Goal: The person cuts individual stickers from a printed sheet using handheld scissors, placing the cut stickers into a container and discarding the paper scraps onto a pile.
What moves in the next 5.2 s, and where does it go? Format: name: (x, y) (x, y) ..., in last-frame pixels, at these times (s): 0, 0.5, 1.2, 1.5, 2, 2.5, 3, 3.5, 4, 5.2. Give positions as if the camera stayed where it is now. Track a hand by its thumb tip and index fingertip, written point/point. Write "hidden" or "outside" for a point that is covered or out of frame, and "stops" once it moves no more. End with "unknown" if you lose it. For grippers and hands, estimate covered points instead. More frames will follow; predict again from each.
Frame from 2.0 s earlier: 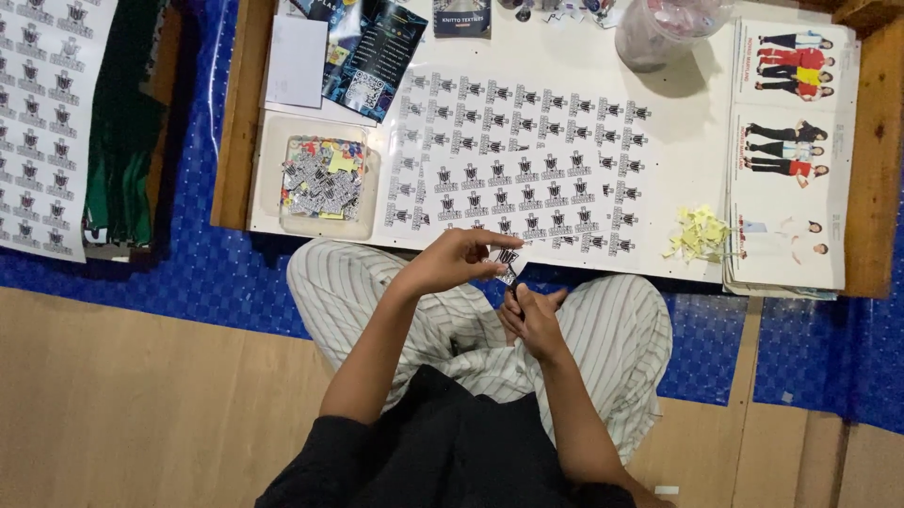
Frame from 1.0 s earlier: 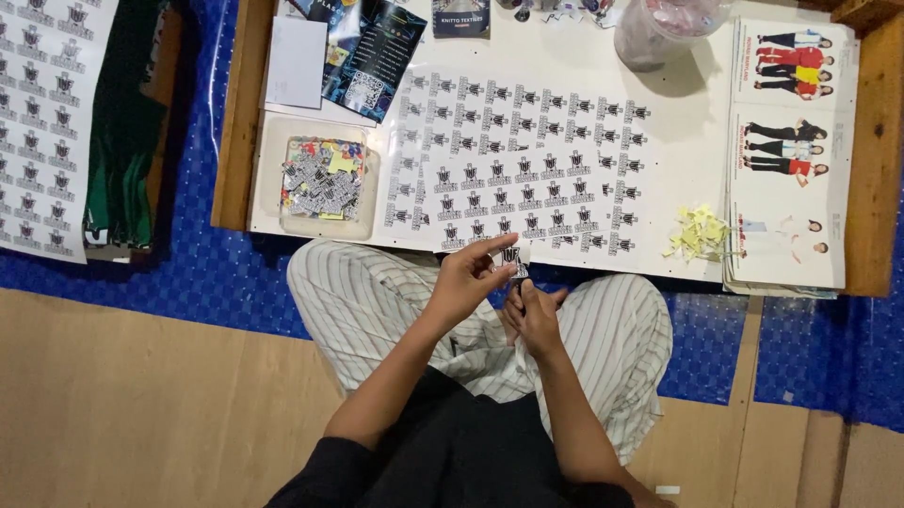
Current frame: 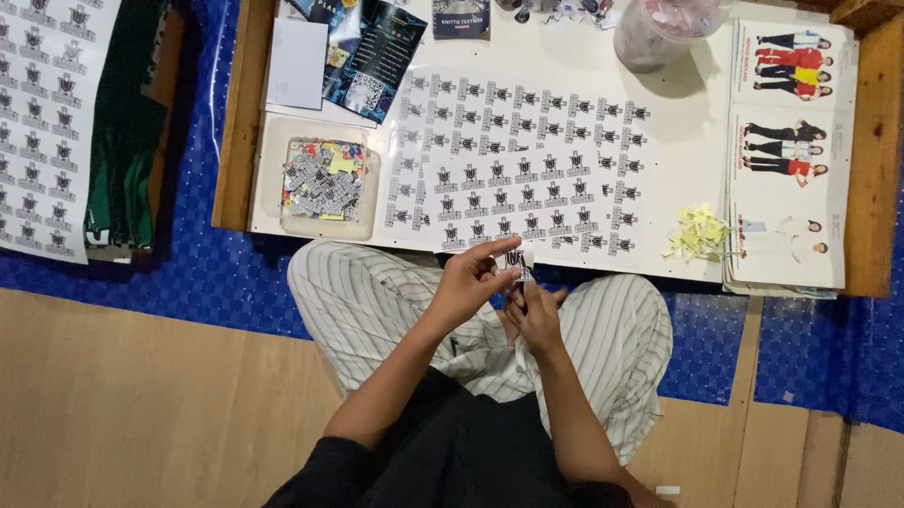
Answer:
left hand: (518, 276)/(518, 238) (520, 277)/(519, 240) (503, 262)/(509, 243) (501, 267)/(509, 246) (501, 267)/(506, 249) (503, 267)/(508, 249) (502, 269)/(508, 252) (501, 269)/(507, 253) (504, 274)/(506, 255) (510, 272)/(499, 264)

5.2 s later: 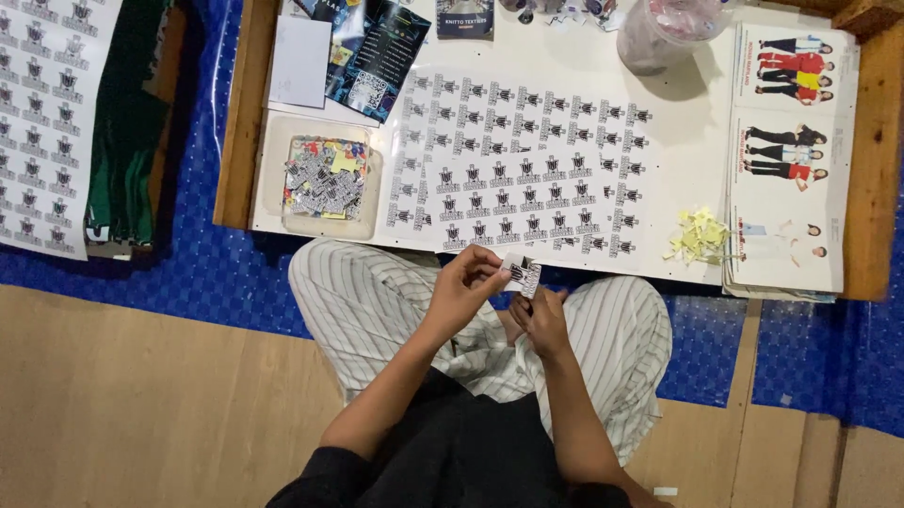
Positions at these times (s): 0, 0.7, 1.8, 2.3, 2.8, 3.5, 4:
small black scissors: (527, 302) (523, 272) (506, 274) (506, 275) (508, 277) (507, 277) (513, 287)
black-and-white logo sticker: (521, 275) (509, 250) (497, 252) (495, 257) (493, 259) (495, 259) (496, 265)
left hand: (511, 275)/(500, 266) (512, 258)/(511, 233) (491, 255)/(485, 238) (494, 265)/(487, 249) (498, 260)/(495, 255) (493, 255)/(493, 252) (498, 277)/(488, 258)
right hand: (534, 284)/(528, 310) (535, 263)/(515, 294) (517, 271)/(505, 299) (516, 269)/(507, 300) (520, 270)/(507, 302) (517, 271)/(504, 301) (524, 272)/(509, 306)

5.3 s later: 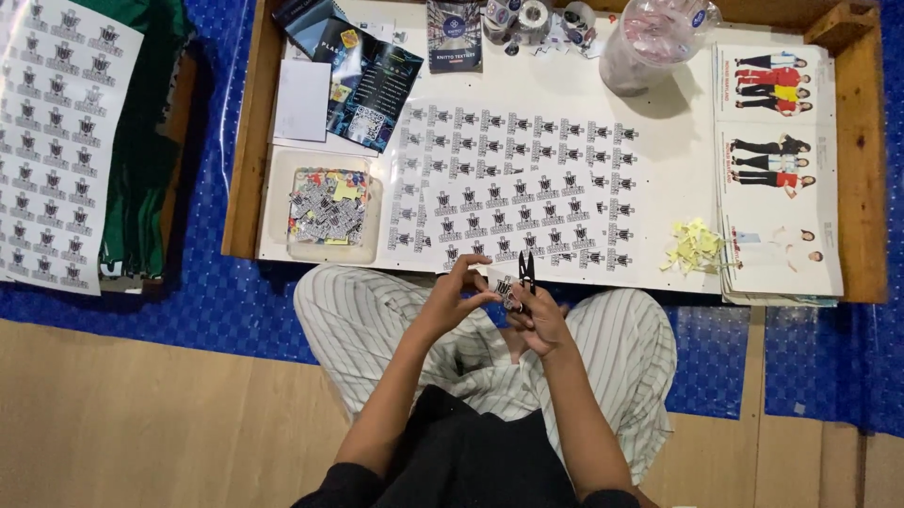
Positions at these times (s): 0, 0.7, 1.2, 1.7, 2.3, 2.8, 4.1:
small black scissors: (527, 279) (507, 296) (502, 291) stops
black-and-white logo sticker: (504, 288) (489, 273) stops
left hand: (497, 297)/(489, 265) (481, 267)/(489, 258) (479, 269)/(482, 263) (489, 276)/(483, 267) stops
right hand: (513, 280)/(523, 297) (518, 291)/(501, 321) (512, 283)/(496, 320) (511, 284)/(501, 317) stops

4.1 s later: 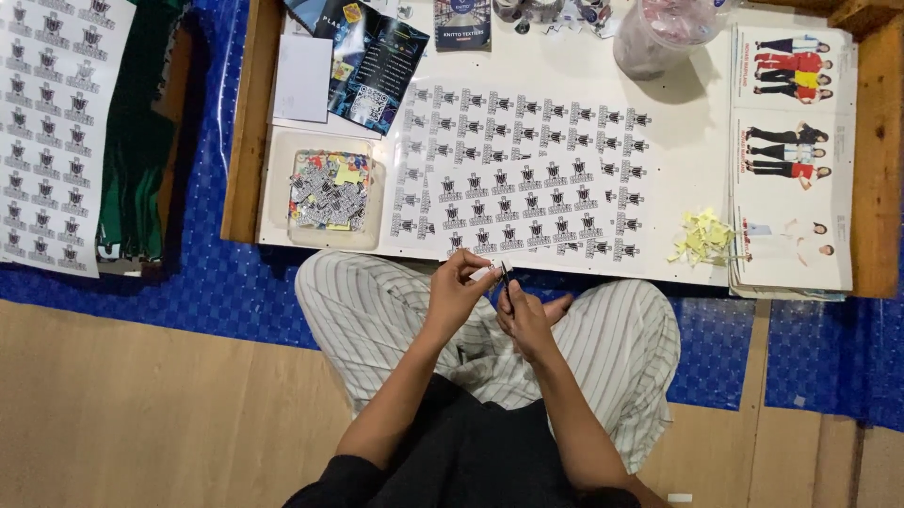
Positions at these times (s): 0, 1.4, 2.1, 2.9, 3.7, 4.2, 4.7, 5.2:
black-and-white logo sticker: (489, 271) (492, 263) (486, 255) stops
left hand: (499, 272)/(487, 266) (501, 265)/(491, 253) (497, 260)/(480, 246) (506, 259)/(489, 245) stops

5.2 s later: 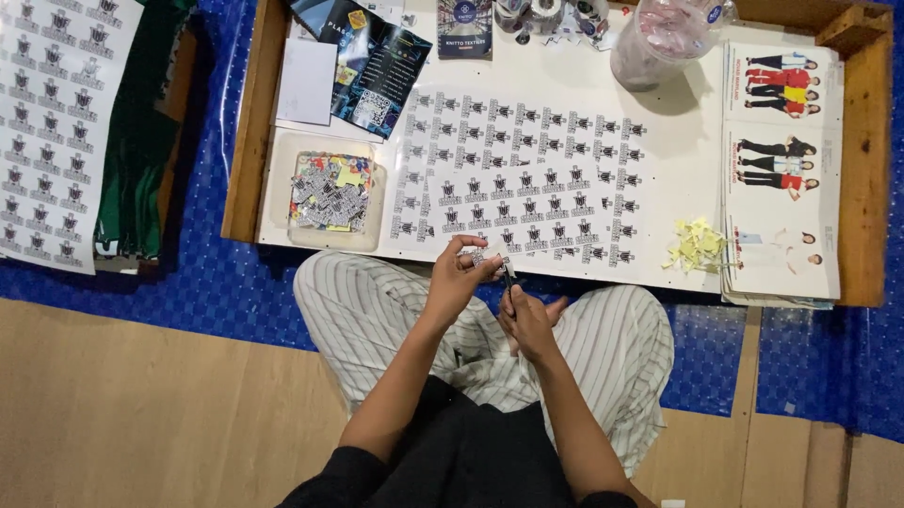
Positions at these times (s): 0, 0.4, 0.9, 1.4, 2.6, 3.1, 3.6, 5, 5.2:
small black scissors: (508, 284) (508, 285) (509, 284) (510, 285) (515, 308) (515, 309) (514, 310) (521, 308) (522, 305)
black-and-white logo sticker: (484, 255) (484, 256) (486, 259) (496, 264) (509, 287) (511, 288) (513, 287) (506, 290) (503, 292)
left hand: (498, 261)/(484, 245) (500, 261)/(486, 245) (499, 262)/(487, 247) (507, 268)/(501, 235) (503, 274)/(495, 267) (505, 276)/(497, 269) (508, 276)/(499, 269) (501, 278)/(501, 267) (498, 281)/(497, 265)
right hand: (519, 284)/(510, 316) (519, 284)/(511, 316) (519, 285)/(509, 316) (519, 284)/(509, 313) (519, 286)/(511, 317) (515, 289)/(511, 318) (516, 290)/(511, 314) (527, 286)/(523, 321) (527, 287)/(528, 325)

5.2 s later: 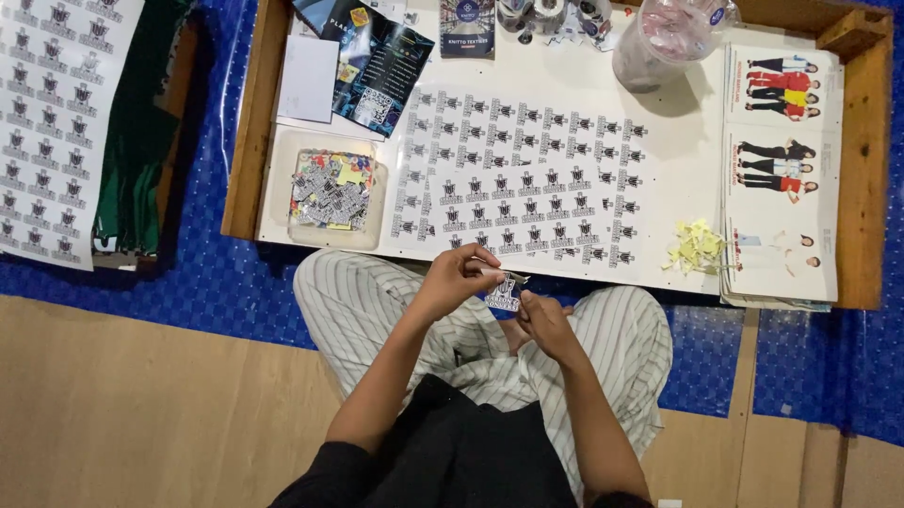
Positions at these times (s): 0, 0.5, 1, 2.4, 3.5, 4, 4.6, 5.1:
small black scissors: (521, 306) (523, 305) (546, 281) (661, 272) (544, 266) (533, 271) (516, 294) (511, 301)
black-and-white logo sticker: (503, 292) (501, 292) (505, 299) (463, 257) (494, 277) (486, 283) (485, 271) (500, 277)
pale yellow paper scrap: hidden hidden (531, 279) (651, 248) hidden hidden hidden hidden
left hand: (498, 281)/(498, 265) (499, 281)/(498, 261) (505, 290)/(507, 264) (472, 263)/(467, 247) (499, 287)/(488, 267) (486, 297)/(481, 273) (484, 272)/(493, 264) (507, 286)/(507, 274)
right hand: (527, 288)/(527, 326) (529, 288)/(527, 323) (524, 290)/(528, 273) (645, 270)/(646, 259) (528, 271)/(519, 271) (510, 282)/(509, 283) (531, 285)/(501, 294) (526, 293)/(503, 323)

